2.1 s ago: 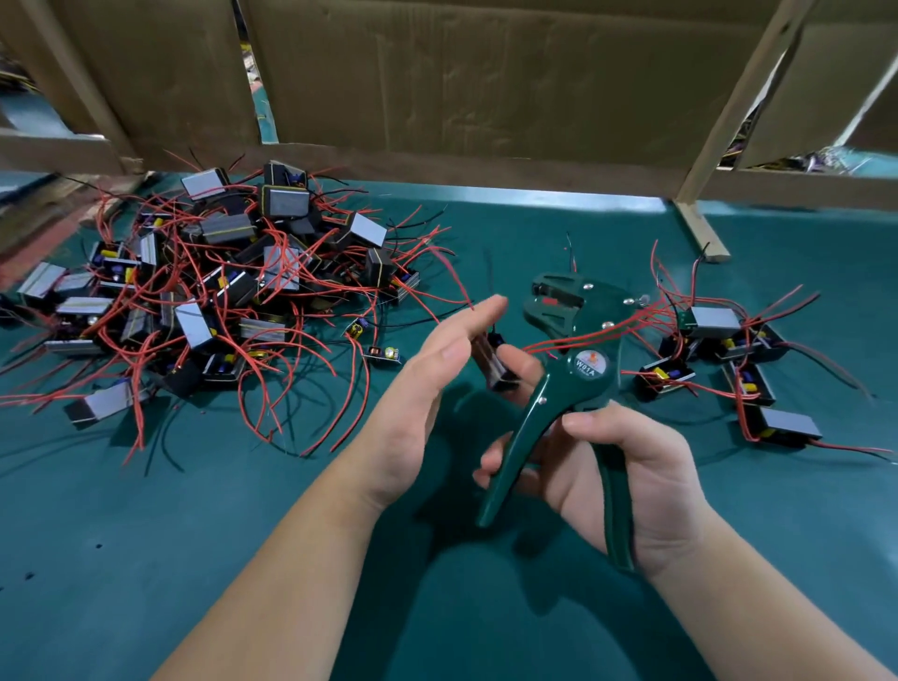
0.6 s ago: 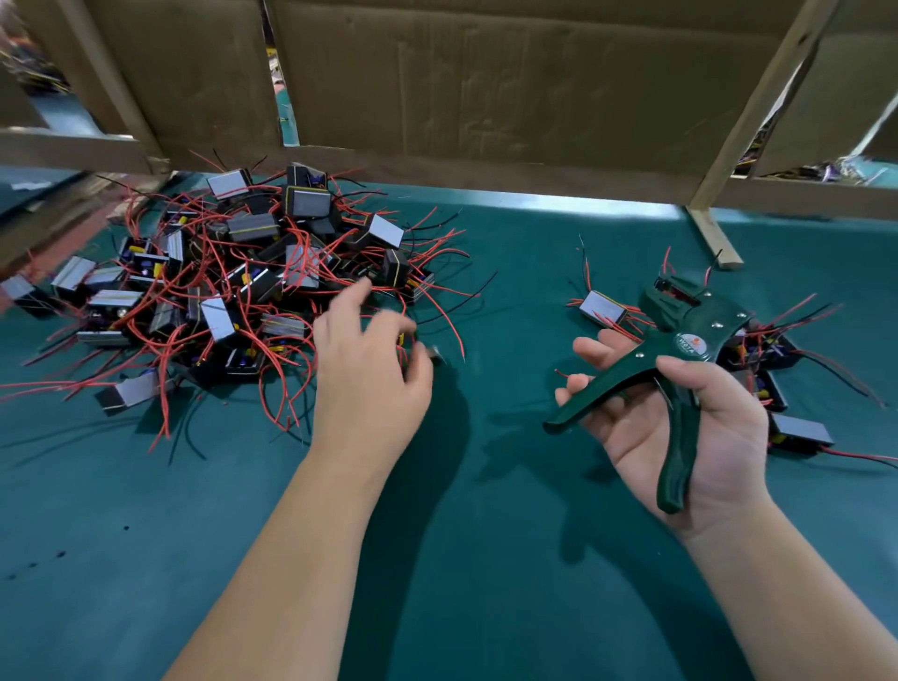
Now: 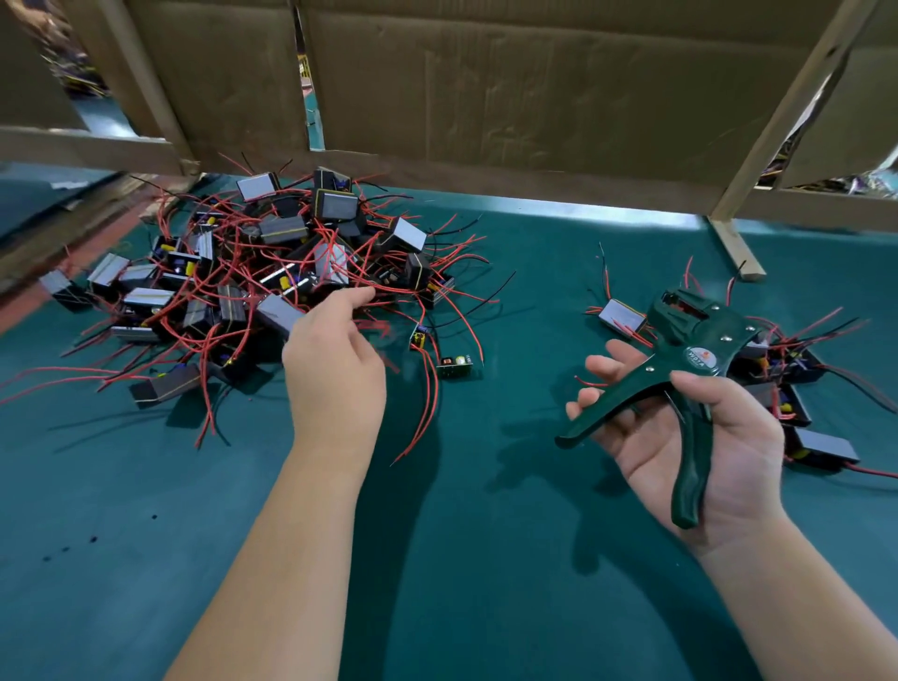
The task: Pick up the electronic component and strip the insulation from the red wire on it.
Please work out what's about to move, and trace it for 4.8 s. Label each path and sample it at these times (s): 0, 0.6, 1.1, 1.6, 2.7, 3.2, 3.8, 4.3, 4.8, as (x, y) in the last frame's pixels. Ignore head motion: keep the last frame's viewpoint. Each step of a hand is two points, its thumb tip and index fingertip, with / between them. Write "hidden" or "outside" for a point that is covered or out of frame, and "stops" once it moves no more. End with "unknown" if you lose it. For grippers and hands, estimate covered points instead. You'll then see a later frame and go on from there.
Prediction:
green wire stripper: (688, 369) (683, 371) (681, 371) (680, 372) (667, 375) (671, 371) (614, 382) (628, 378) (726, 352)
black and silver wired component: (281, 317) (409, 321) (433, 339) (454, 353) (484, 336) (507, 399) hidden hidden hidden
left hand: (337, 326)/(360, 282) (473, 368)/(491, 347) (456, 329)/(475, 311) (482, 369)/(448, 317) (475, 338)/(452, 339) (485, 407)/(542, 366) (519, 421)/(492, 422) (514, 365)/(515, 388) (481, 321)/(502, 366)
right hand: (668, 379)/(598, 341) (664, 381)/(593, 342) (664, 380)/(592, 342) (661, 380)/(592, 342) (682, 397)/(580, 360) (678, 396)/(572, 346) (609, 416)/(520, 366) (629, 416)/(535, 359) (750, 353)/(637, 312)

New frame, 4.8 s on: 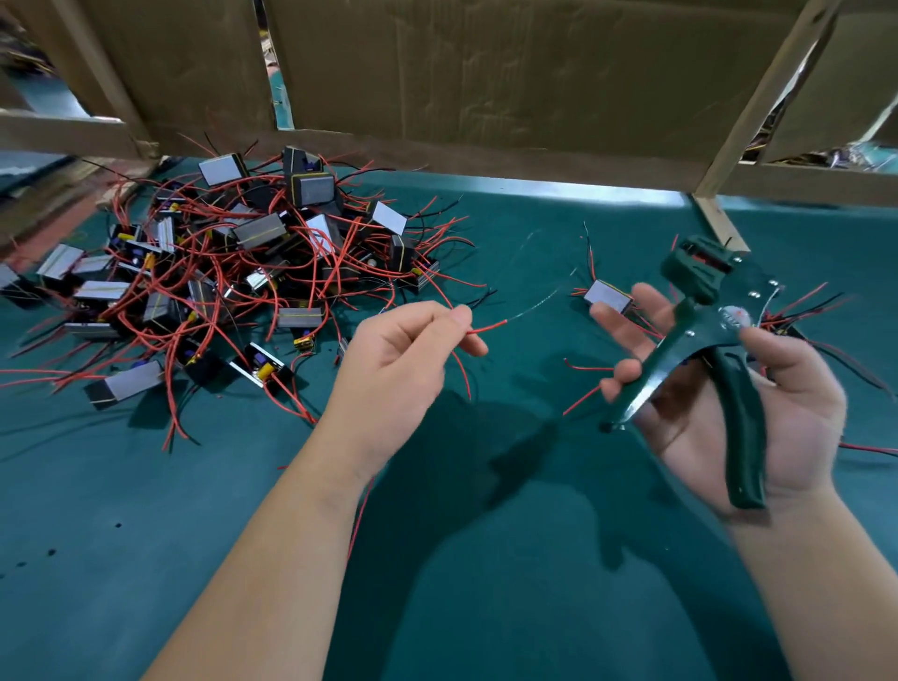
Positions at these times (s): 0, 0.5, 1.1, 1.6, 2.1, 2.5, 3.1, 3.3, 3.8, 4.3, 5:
green wire stripper: (716, 331) (585, 404) (587, 415) (582, 421) (569, 426) (569, 427) (577, 397) (598, 381) (563, 402) (568, 413) (582, 397)
left hand: (460, 306)/(484, 353) (480, 336)/(493, 382) (480, 348)/(499, 385) (473, 358)/(491, 390) (467, 365)/(464, 403) (462, 370)/(467, 404) (457, 337)/(470, 379) (473, 338)/(484, 373) (477, 328)/(476, 333) (475, 345)/(480, 349) (447, 327)/(472, 340)
right hand: (741, 332)/(624, 293) (585, 442)/(512, 455) (582, 461)/(530, 473) (575, 468)/(528, 479) (563, 477)/(521, 488) (561, 465)/(512, 484) (525, 420)/(537, 455) (579, 381)/(546, 414) (573, 435)/(502, 446) (559, 455)/(511, 464) (532, 418)/(546, 450)

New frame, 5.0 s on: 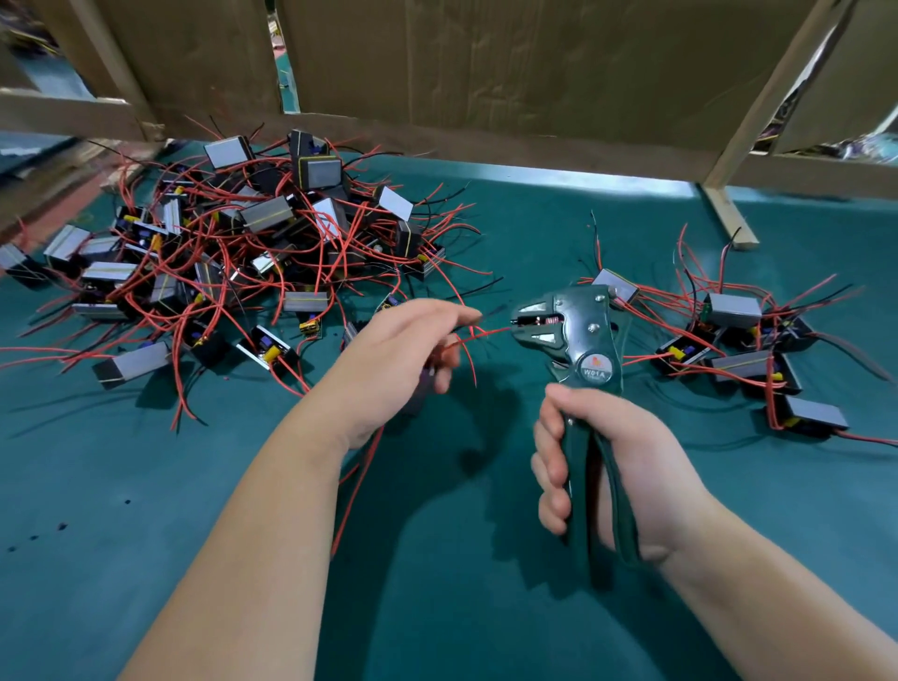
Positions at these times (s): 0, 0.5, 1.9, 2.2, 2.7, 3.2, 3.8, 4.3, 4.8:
green wire stripper: (588, 382) (559, 384) (779, 313) (809, 314) (781, 322) (721, 338) (655, 347) (637, 343) (674, 330)
black and silver wired component: (420, 389) (465, 359) (697, 293) (731, 290) hidden hidden (776, 294) stops
black and silver wired component: (355, 335) (355, 335) (355, 335) (360, 335) (368, 333) (392, 312) (468, 376) (467, 352) (499, 363)
left hand: (454, 312)/(478, 326) (438, 303)/(455, 287) (318, 287)/(327, 241) (361, 308)/(384, 273) (391, 342)/(403, 324) (365, 248)/(387, 265) (477, 306)/(484, 319) (446, 282)/(485, 277) (451, 273)/(480, 266)
right hand: (538, 402)/(550, 434) (563, 420)/(470, 405) (745, 328)/(713, 266) (749, 331)/(753, 277) (721, 349)/(711, 274) (679, 373)/(623, 294) (661, 380)/(539, 335) (664, 360)/(553, 349) (687, 334)/(609, 323)

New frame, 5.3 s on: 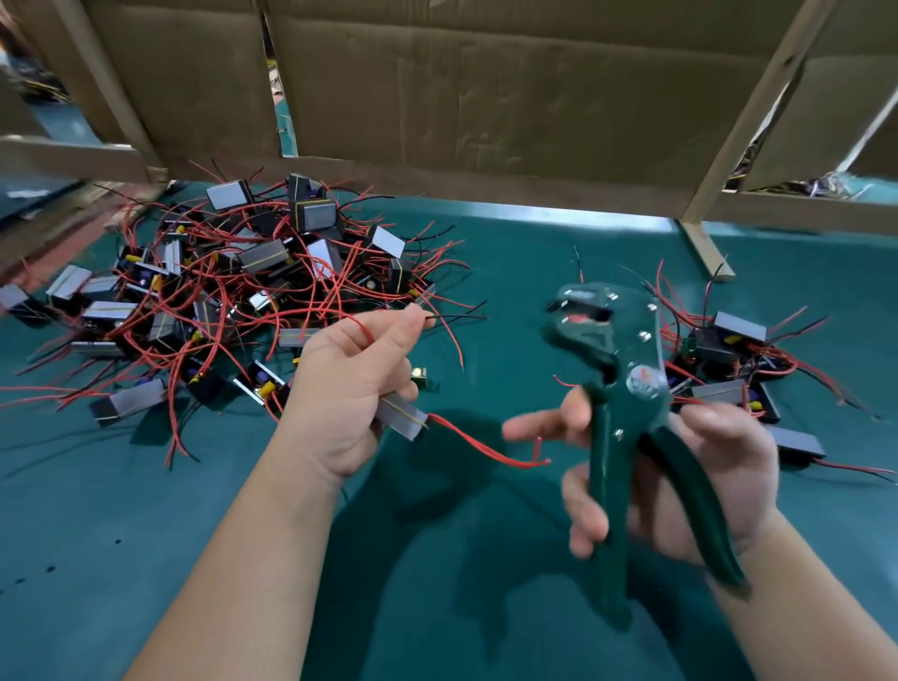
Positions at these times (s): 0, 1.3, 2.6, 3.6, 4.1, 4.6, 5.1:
green wire stripper: (631, 396) (578, 425) (556, 417) (556, 429) (597, 390) (546, 411) (713, 362)
black and silver wired component: (401, 417) (428, 420) (398, 441) (394, 442) (420, 414) (456, 428) (658, 327)
left hand: (425, 315)/(427, 329) (462, 339)/(466, 340) (464, 361)/(463, 364) (450, 368)/(454, 367) (396, 306)/(448, 328) (385, 288)/(448, 372) (323, 354)/(339, 297)
right hand: (643, 398)/(552, 402) (537, 463)/(510, 461) (560, 443)/(480, 450) (541, 462)/(507, 481) (595, 390)/(542, 406) (558, 423)/(467, 397) (643, 377)/(636, 303)

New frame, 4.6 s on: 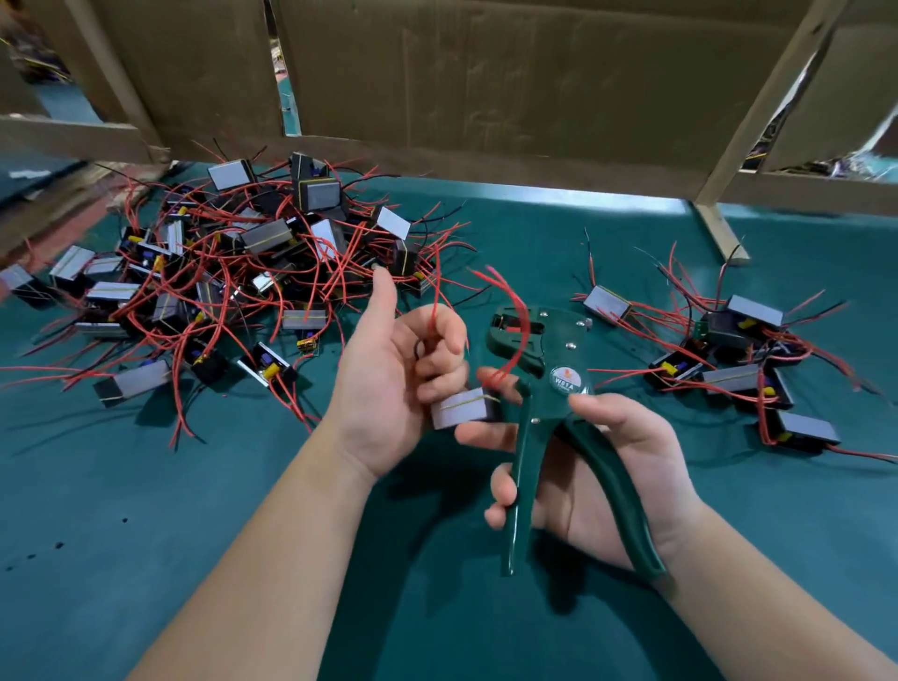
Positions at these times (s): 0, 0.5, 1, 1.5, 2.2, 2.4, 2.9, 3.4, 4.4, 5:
green wire stripper: (554, 393) (728, 345) (643, 353) (687, 346) (646, 356) (629, 363) (626, 361) (574, 388) (568, 409) (560, 415)
black and silver wired component: (462, 409) (671, 308) (737, 338) stops
black and silver wired component: (267, 368) (267, 368) (267, 368) (309, 331) (378, 273) (455, 299) (558, 398) (488, 411) hidden hidden
left hand: (389, 267)/(453, 354) (327, 336)/(343, 278) (422, 361)/(415, 345) (360, 334)/(340, 281) (384, 297)/(358, 243) (438, 337)/(444, 289) (494, 357)/(503, 369) (489, 332)/(505, 329) (485, 336)/(489, 349) (466, 352)/(473, 352)
right hand: (567, 405)/(473, 379) (655, 361)/(648, 285) (605, 379)/(579, 302) (639, 349)/(618, 346) (625, 379)/(578, 330) (643, 390)/(540, 332) (652, 393)/(530, 344) (567, 429)/(477, 376) (559, 450)/(501, 445) (527, 464)/(509, 460)

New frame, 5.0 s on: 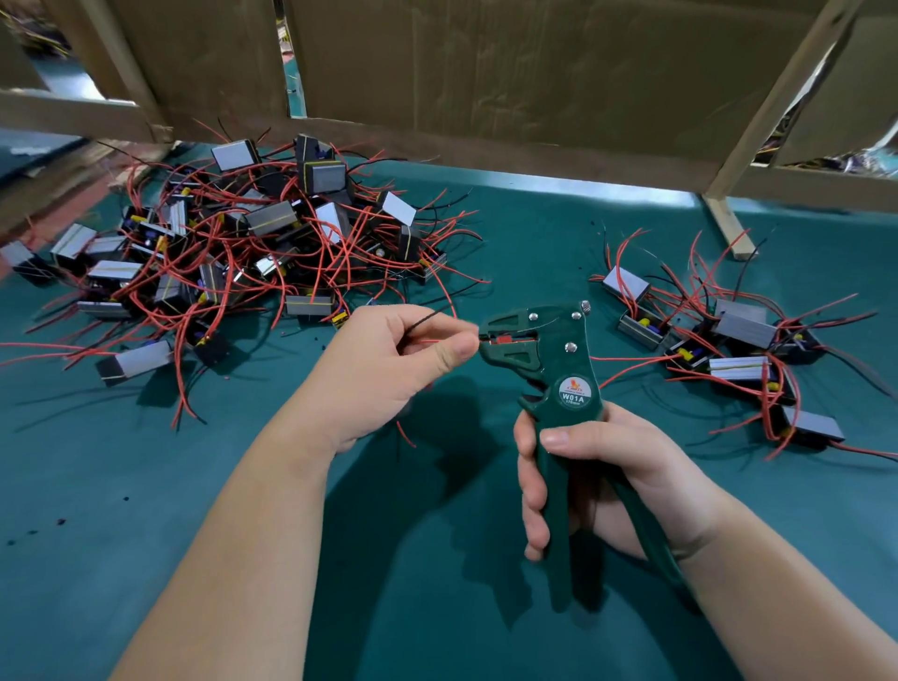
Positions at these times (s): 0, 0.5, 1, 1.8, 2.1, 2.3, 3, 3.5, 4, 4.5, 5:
green wire stripper: (567, 403) (600, 372) (567, 386) (575, 383) (577, 389) (574, 396) (573, 402) (614, 364) (560, 385) (676, 344) (607, 344)
black and silver wired component: hidden (426, 381) (422, 417) (446, 414) (432, 394) (430, 391) (424, 381) (421, 374) (524, 345) (617, 333) hidden
black and silver wired component: (309, 306) (309, 306) (309, 306) (309, 306) (309, 306) (309, 306) (309, 306) (309, 306) (309, 306) (318, 316) (336, 311)
left hand: (472, 339)/(479, 340) (428, 282)/(465, 279) (472, 299)/(490, 338) (491, 357)/(494, 343) (483, 325)/(491, 328) (486, 331)/(495, 335) (473, 333)/(487, 312) (415, 297)/(433, 273) (424, 320)/(439, 261) (335, 328)/(290, 291) (301, 317)/(320, 278)
right hand: (533, 451)/(514, 448) (583, 359)/(544, 394) (572, 414)/(487, 416) (590, 400)/(499, 410) (585, 412)/(501, 423) (575, 423)/(504, 435) (522, 404)/(527, 443) (613, 382)/(548, 375) (531, 450)/(482, 375) (616, 363)/(605, 341) (581, 363)/(539, 329)

